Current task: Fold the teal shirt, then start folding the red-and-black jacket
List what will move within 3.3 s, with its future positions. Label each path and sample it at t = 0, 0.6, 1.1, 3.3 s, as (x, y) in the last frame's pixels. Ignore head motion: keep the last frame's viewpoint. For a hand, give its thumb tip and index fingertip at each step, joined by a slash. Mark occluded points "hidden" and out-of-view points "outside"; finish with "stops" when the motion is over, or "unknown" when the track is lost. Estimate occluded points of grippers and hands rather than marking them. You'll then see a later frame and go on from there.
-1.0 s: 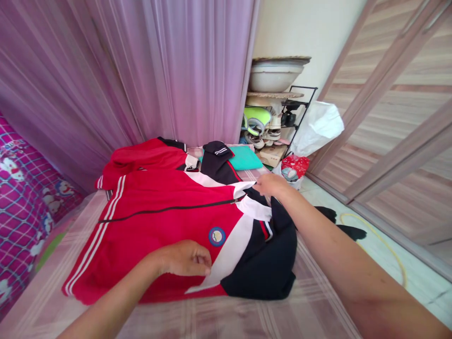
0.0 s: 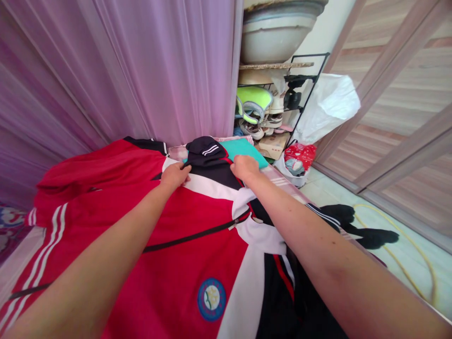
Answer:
red-and-black zip jacket: (159, 254) (148, 250) (144, 266) (178, 246)
left hand: (190, 167)/(189, 170) (180, 258)/(187, 237) outside/(157, 301) unknown

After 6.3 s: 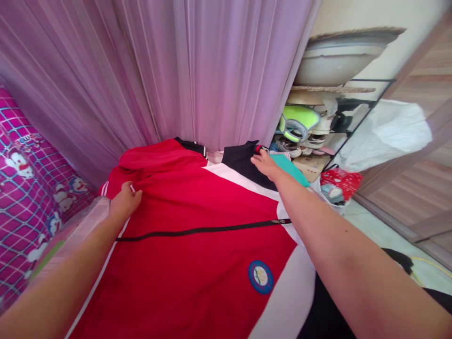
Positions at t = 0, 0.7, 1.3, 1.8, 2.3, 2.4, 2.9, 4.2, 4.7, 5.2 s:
red-and-black zip jacket: (201, 240) (197, 249) (196, 272) (195, 271) (197, 255) (196, 252) (196, 252) (195, 260) (197, 261) (197, 279)
right hand: (252, 155)/(255, 146) (274, 254)/(267, 232) outside/(329, 324) (336, 319)/(345, 323) (267, 228)/(261, 229) (253, 203)/(248, 200) (227, 177)/(228, 175) outside/(346, 325) (345, 277)/(319, 267) (402, 336)/(392, 332)

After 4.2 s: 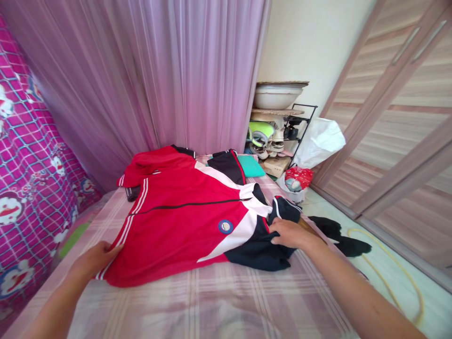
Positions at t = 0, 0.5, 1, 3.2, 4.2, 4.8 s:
left hand: (123, 242)/(112, 254) (115, 246)/(118, 234) (110, 256)/(115, 252) unknown
right hand: (274, 242)/(270, 237) (267, 211)/(258, 211) (281, 225)/(280, 226) (262, 221)/(259, 209) (240, 180)/(240, 180) (241, 232)/(235, 217)

